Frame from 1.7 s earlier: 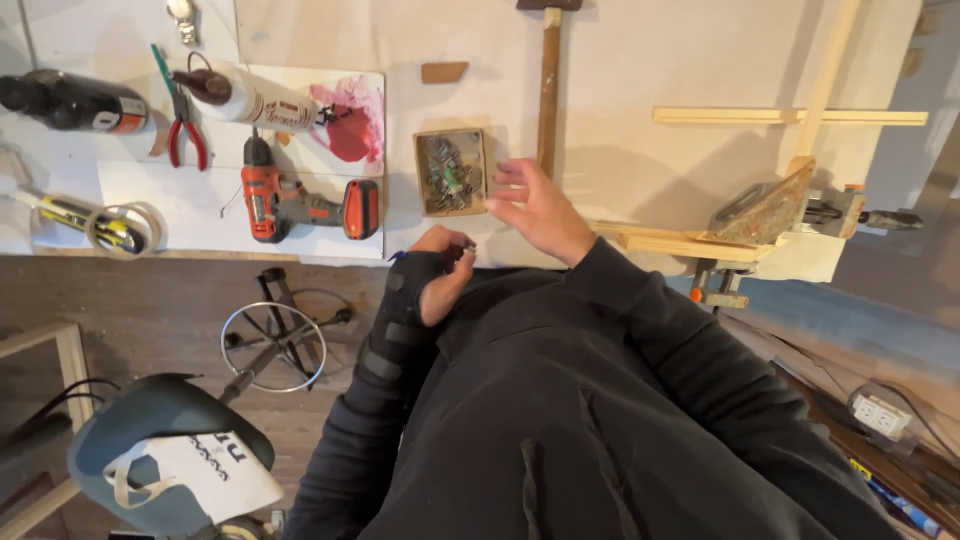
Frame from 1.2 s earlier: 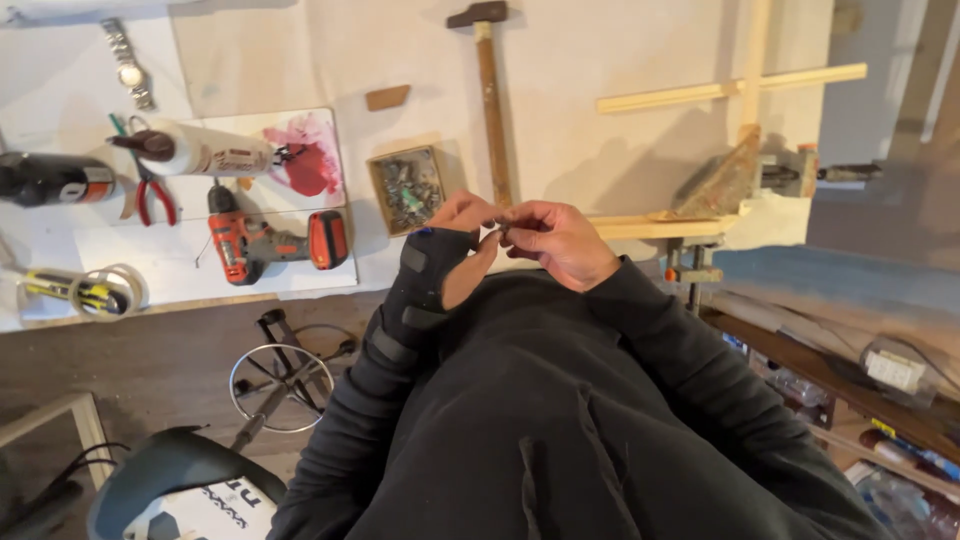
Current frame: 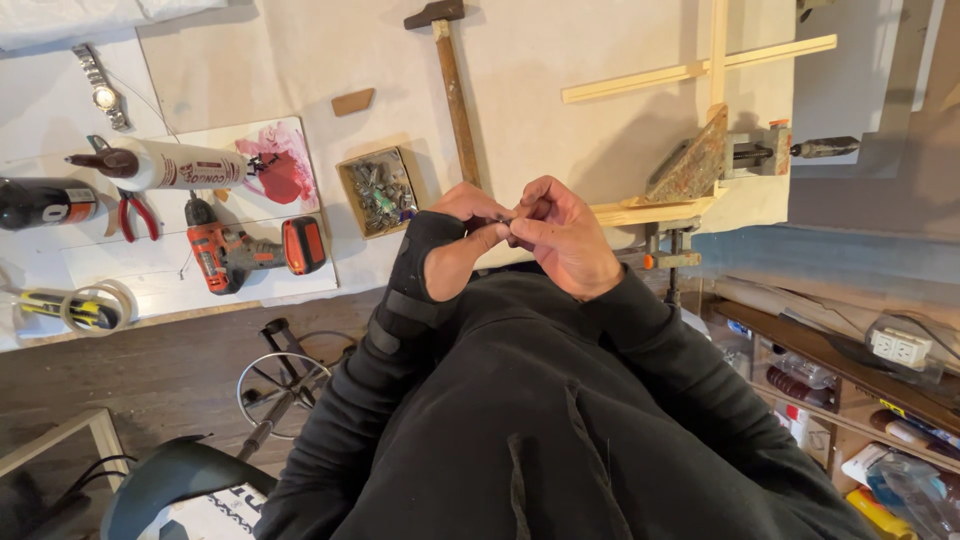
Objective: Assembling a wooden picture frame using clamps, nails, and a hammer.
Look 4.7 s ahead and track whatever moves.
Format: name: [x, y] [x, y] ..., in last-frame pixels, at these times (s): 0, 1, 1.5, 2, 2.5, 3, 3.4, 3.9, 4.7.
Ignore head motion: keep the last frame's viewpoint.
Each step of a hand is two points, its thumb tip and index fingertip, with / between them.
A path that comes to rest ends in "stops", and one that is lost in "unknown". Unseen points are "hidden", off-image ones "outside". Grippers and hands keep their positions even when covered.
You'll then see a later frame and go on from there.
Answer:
small dark metal fitting: [507, 225] [520, 209] [537, 215] [537, 214] [543, 212] [542, 211] [551, 211] [543, 210] [517, 200]
left hand: [503, 231]/[503, 226] [504, 219]/[514, 196] [528, 221]/[532, 208] [538, 225]/[537, 209] [543, 219]/[540, 215] [528, 209]/[540, 191] [547, 217]/[552, 208] [541, 218]/[547, 206] [514, 208]/[520, 193]
right hand: [520, 224]/[528, 200] [534, 210]/[542, 190] [544, 217]/[556, 192] [546, 216]/[561, 193] [557, 216]/[566, 191] [556, 212]/[568, 187] [556, 215]/[571, 187] [553, 215]/[563, 188] [528, 210]/[542, 184]

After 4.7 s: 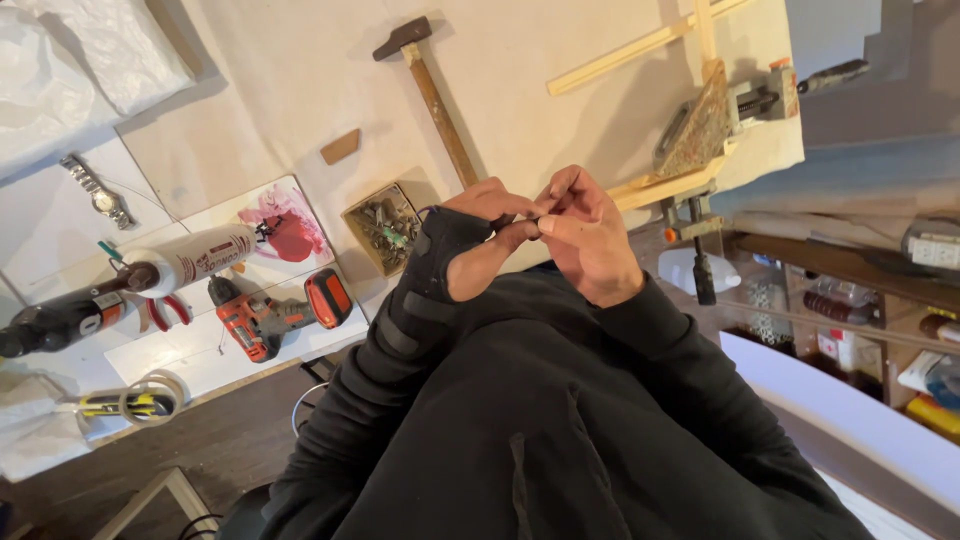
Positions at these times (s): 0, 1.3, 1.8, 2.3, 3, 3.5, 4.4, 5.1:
wooden-handled hammer: [435, 105] [435, 105] [435, 105] [435, 105] [435, 105] [435, 105] [573, 202] [823, 200]
small cardboard box of nails: [386, 226] [386, 226] [386, 226] [386, 226] [386, 226] [344, 190] [351, 144] hidden
small dark metal fitting: [535, 220] [588, 185] [500, 88] [502, 48] [502, 48] [502, 48] [502, 48] hidden
left hand: [534, 230]/[537, 214] [596, 196]/[595, 187] [487, 80]/[487, 87] [448, 49]/[446, 47] [440, 294]/[433, 290] [402, 258]/[392, 249] [538, 253]/[539, 251] [807, 245]/[815, 235]
right hand: [547, 224]/[554, 195] [596, 189]/[605, 160] [613, 208]/[621, 192] [611, 204]/[606, 190] [426, 228]/[425, 217] [407, 207]/[410, 178] [552, 245]/[552, 255] [795, 246]/[794, 247]

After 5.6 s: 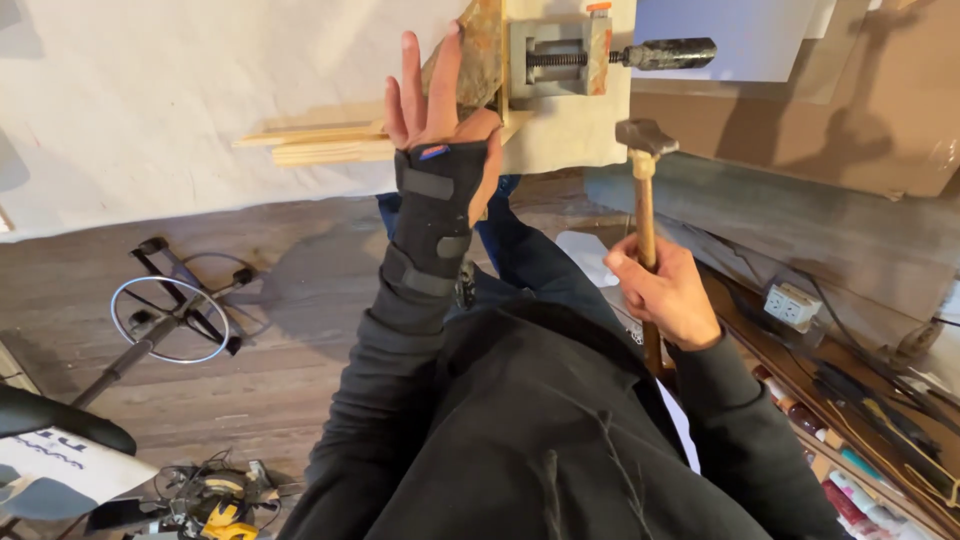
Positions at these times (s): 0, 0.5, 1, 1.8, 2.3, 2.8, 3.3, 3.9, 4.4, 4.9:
wooden-handled hammer: [645, 225] [652, 240] [627, 223] [553, 181] [595, 181] [625, 201] [566, 189] [579, 178] [583, 180] [592, 187]
left hand: [492, 127]/[486, 131] [493, 122]/[483, 131] [494, 121]/[483, 132] [490, 120]/[483, 120] [493, 122]/[482, 125] [476, 165]/[456, 71] [475, 158]/[460, 65] [479, 157]/[457, 70] [480, 156]/[457, 67] [504, 198]/[466, 106]
right hand: [612, 259]/[616, 263] [621, 266]/[624, 273] [614, 253]/[609, 254] [553, 221]/[565, 210] [576, 229]/[585, 208] [617, 276]/[634, 241] [596, 270]/[599, 226] [601, 271]/[605, 232] [600, 261]/[603, 225] [589, 271]/[617, 220]

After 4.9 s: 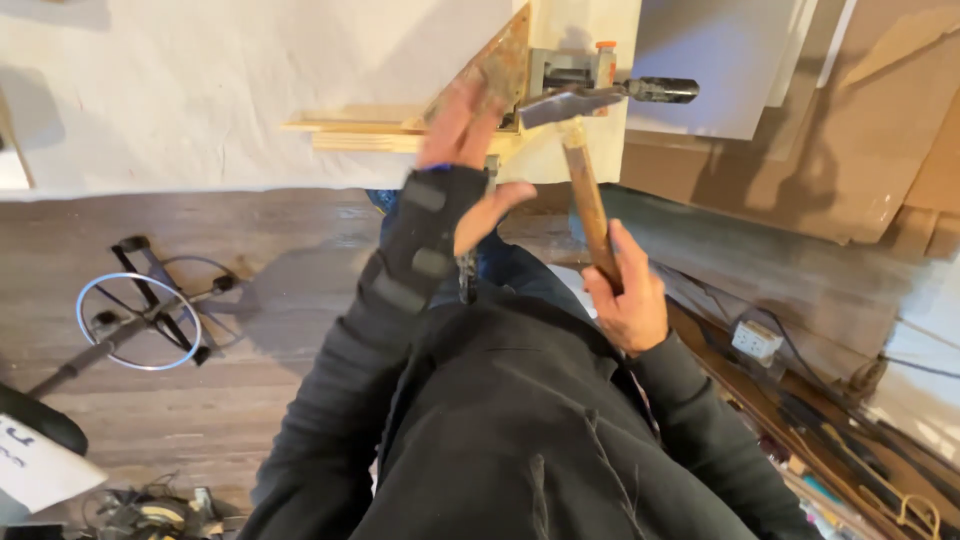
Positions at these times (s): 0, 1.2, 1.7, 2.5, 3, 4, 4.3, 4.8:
wooden-handled hammer: [588, 198] [107, 156] stops
grey corner clamp with black handles: [540, 78] [529, 106] [528, 145] [513, 122] [512, 124] [497, 118] stops
mottled triangular slab: [495, 75] [484, 86] [501, 108] [492, 72] [494, 75] [485, 68] stops
L-shaped wooden frame section: [510, 143] [516, 135] [506, 161] [501, 138] [501, 143] [489, 135] stops
short pale wooden strip: [367, 126] [371, 120] [384, 69] [380, 47] [376, 40] [371, 30] [371, 30] [382, 40]
left hand: [520, 183]/[499, 96] [478, 264]/[458, 245] [422, 246]/[402, 229] [413, 240]/[408, 230] [391, 257]/[376, 243] [340, 219]/[372, 252] [320, 222]/[353, 234] [450, 176]/[393, 122]
right hand: [586, 264]/[614, 218] [663, 98]/[664, 63] [617, 204]/[629, 194] [625, 175]/[640, 157] [652, 168]/[624, 191] [641, 152]/[642, 144] [590, 80]/[643, 48] [565, 127]/[589, 77]

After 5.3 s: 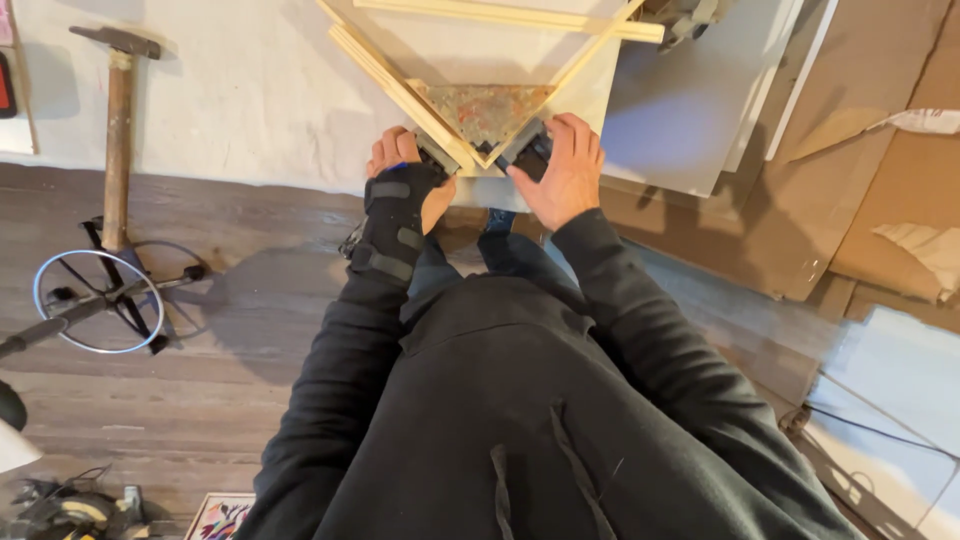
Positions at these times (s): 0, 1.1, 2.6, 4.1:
mottled triangular slab: [485, 111] [459, 47] stops
L-shaped wooden frame section: [482, 171] [484, 156] [548, 73] [479, 96]
left hand: [450, 174]/[417, 134] [438, 175]/[410, 135] [328, 261]/[329, 217] [291, 272]/[292, 248]
right hand: [512, 172]/[546, 119] [574, 78]/[551, 79] [630, 63]/[527, 59] [486, 180]/[466, 68]

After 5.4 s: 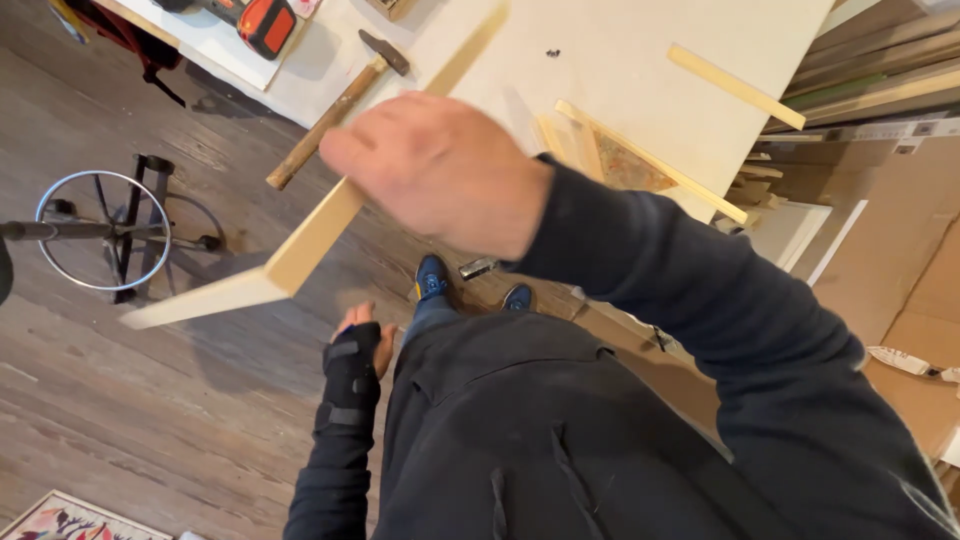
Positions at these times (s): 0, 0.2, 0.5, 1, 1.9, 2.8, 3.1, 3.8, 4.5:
L-shaped wooden frame section: [285, 279] [339, 244] [391, 195] [450, 76] stops
left hand: [392, 328]/[369, 303] [387, 349]/[370, 330] [376, 357]/[360, 340] [366, 368]/[353, 353] [354, 327]/[349, 308] [464, 264]/[460, 247] [529, 240]/[529, 217] [487, 213]/[490, 191] [387, 178]/[386, 158]
right hand: [365, 172]/[341, 145] [378, 168]/[380, 155] [405, 129]/[399, 110] [419, 109]/[410, 78] [577, 187]/[538, 193] [743, 222]/[738, 246] [712, 197]/[722, 174] [595, 279]/[595, 296] [486, 261]/[487, 263]

